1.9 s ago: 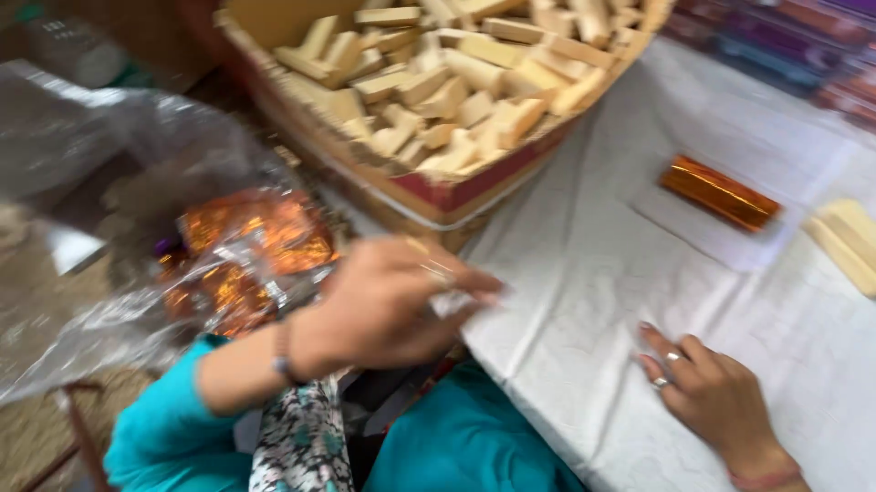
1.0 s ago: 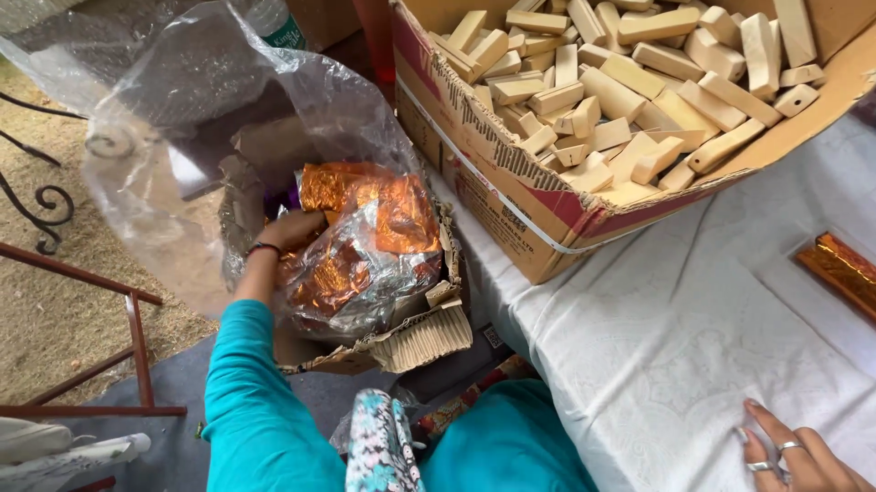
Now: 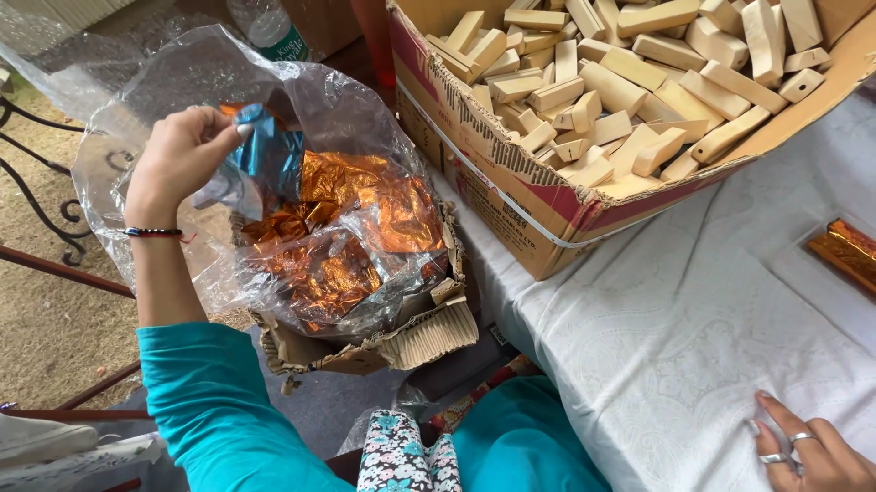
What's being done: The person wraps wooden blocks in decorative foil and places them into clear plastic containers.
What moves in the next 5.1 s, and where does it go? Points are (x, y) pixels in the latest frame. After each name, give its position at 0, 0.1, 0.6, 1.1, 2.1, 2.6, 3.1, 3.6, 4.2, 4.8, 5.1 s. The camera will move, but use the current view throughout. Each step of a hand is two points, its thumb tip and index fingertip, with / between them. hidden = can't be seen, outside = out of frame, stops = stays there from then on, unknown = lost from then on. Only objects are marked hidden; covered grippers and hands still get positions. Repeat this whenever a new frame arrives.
blue and silver foil sheet: (260, 161) (266, 170) (286, 200) (314, 151) outside outside outside outside (850, 472) (865, 463) (860, 457)
left hand: (245, 133)/(230, 141) (251, 121)/(229, 136) (297, 133)/(268, 150) (274, 117)/(269, 155) outside outside outside outside outside outside outside
right hand: (764, 431)/(780, 434) (765, 433)/(777, 432) (769, 434)/(773, 403) (770, 435)/(774, 405) outside outside outside outside outside outside outside

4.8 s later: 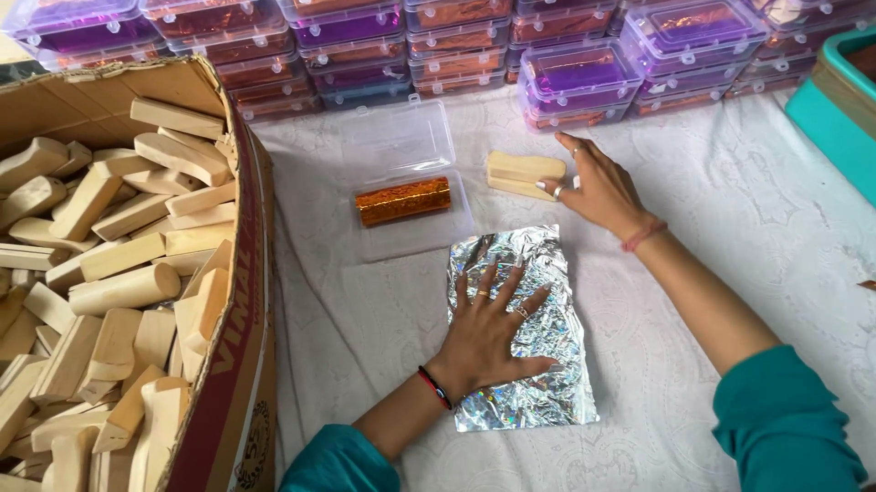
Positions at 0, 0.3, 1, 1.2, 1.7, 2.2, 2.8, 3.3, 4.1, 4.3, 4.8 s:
blue and silver foil sheet: (527, 328) (523, 327) (536, 353) (533, 350) (525, 347) (537, 346) (550, 368) (547, 366) (529, 345) stops
stacked pair of wooden blocks: (526, 174) (525, 177) (501, 272) (509, 272) (515, 269) (520, 278) (528, 312) (525, 321) hidden hidden hidden
left hand: (557, 370)/(546, 286) (558, 368)/(545, 286) (579, 398)/(562, 351) (567, 369)/(541, 338) (491, 291)/(486, 249) (489, 297)/(492, 266) (511, 341)/(473, 261) (509, 342)/(509, 295) (494, 331)/(505, 310) (469, 354)/(506, 318) (478, 358)/(501, 293)
right hand: (543, 182)/(561, 135) (539, 201)/(551, 174) (523, 289)/(520, 256) (531, 290)/(529, 256) (553, 235)/(554, 217) (557, 253)/(552, 250) (558, 325)/(548, 297) (565, 331)/(558, 306) (564, 322)/(549, 311) stops

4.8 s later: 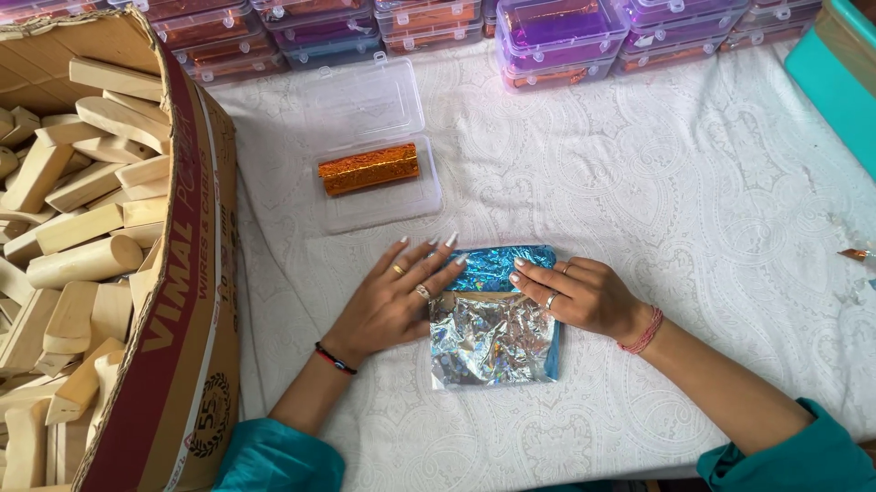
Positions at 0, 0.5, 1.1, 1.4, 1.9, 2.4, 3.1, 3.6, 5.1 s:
blue and silver foil sheet: (494, 317) (491, 307) (485, 305) (488, 306) (483, 313) (486, 318) (482, 316) (485, 309) (479, 265)
left hand: (441, 327)/(463, 261) (458, 312)/(479, 282) (461, 321)/(468, 285) (459, 315)/(470, 284) (458, 326)/(476, 309) (462, 285)/(460, 241) (465, 300)/(460, 241) (423, 311)/(449, 243) (456, 256)/(458, 256)
right hand: (533, 292)/(515, 280) (550, 360)/(522, 287) (533, 317)/(545, 314) (532, 325)/(516, 307) (506, 304)/(506, 268) (521, 301)/(498, 291) (506, 303)/(503, 261) (507, 290)/(505, 243) (530, 311)/(510, 268)

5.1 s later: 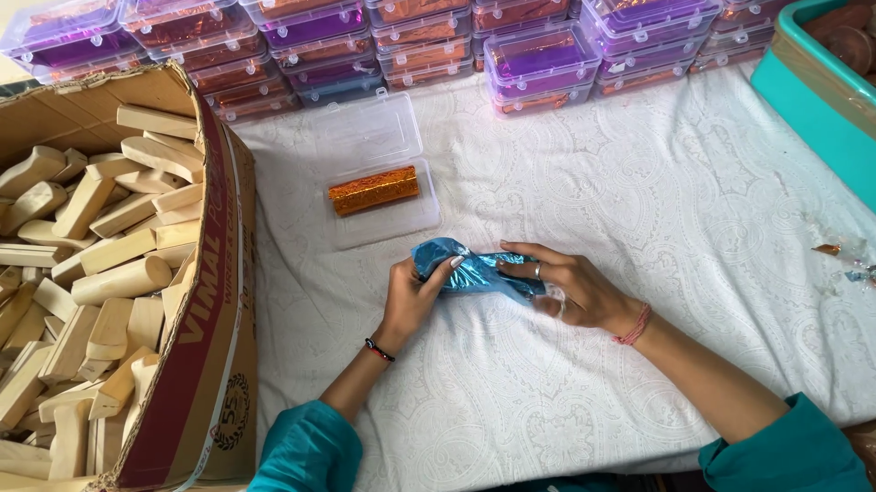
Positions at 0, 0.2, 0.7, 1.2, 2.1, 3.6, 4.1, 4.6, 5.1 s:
blue and silver foil sheet: (476, 271) (475, 271) (486, 258) (487, 263) (478, 269) (480, 284) (481, 282) (477, 288) (474, 295)
left hand: (455, 263)/(457, 264) (455, 262)/(457, 264) (454, 284)/(438, 285) (451, 271)/(459, 265) (454, 270)/(458, 273) (455, 283)/(460, 279) (453, 278)/(460, 275) (459, 293)/(462, 277) (467, 311)/(454, 265)
right hand: (525, 310)/(505, 272) (516, 336)/(546, 295) (512, 275)/(514, 269) (509, 260)/(517, 267) (507, 262)/(505, 266) (507, 274)/(498, 268) (507, 268)/(499, 258) (510, 284)/(502, 276) (508, 299)/(502, 291)

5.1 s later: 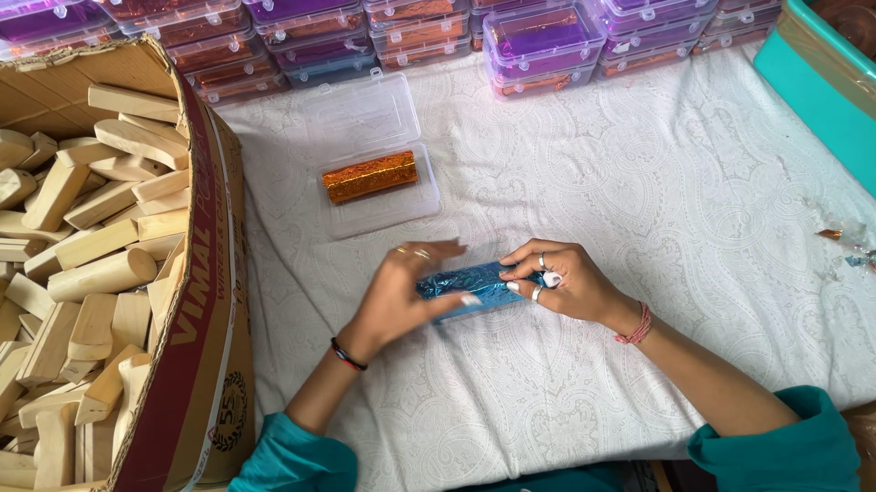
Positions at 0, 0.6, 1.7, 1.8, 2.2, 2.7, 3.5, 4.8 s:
blue and silver foil sheet: (479, 286) (492, 290) (494, 292) (493, 292) (487, 296) (493, 277) (498, 279) (383, 201)
left hand: (472, 302)/(459, 255) (487, 320)/(481, 281) (482, 319)/(480, 278) (481, 321)/(478, 281) (444, 302)/(451, 280) (435, 285)/(434, 285) (350, 217)/(311, 194) (353, 216)/(331, 188)
right hand: (513, 289)/(507, 282) (524, 300)/(516, 290) (515, 311)/(498, 274) (514, 313)/(499, 275) (518, 313)/(503, 277) (523, 297)/(513, 259) (526, 299)/(515, 260) (409, 212)/(395, 182)

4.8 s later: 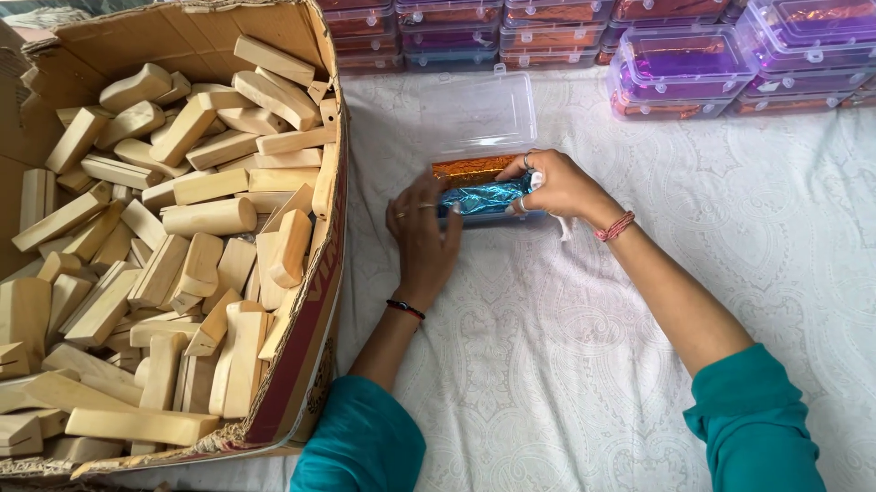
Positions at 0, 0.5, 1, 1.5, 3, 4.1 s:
clear plastic container with hinged lid: (482, 172) (482, 172) (482, 172) (482, 172) (494, 194) (489, 193)
left hand: (456, 209)/(441, 177) (454, 200)/(452, 188) (445, 199)/(442, 191) (439, 209)/(438, 200) (392, 166)/(410, 148) (441, 191)/(429, 154)
right hand: (511, 215)/(500, 183) (505, 208)/(500, 182) (541, 201)/(539, 190) (545, 208)/(543, 201) (550, 178)/(547, 179) (512, 237)/(541, 182)

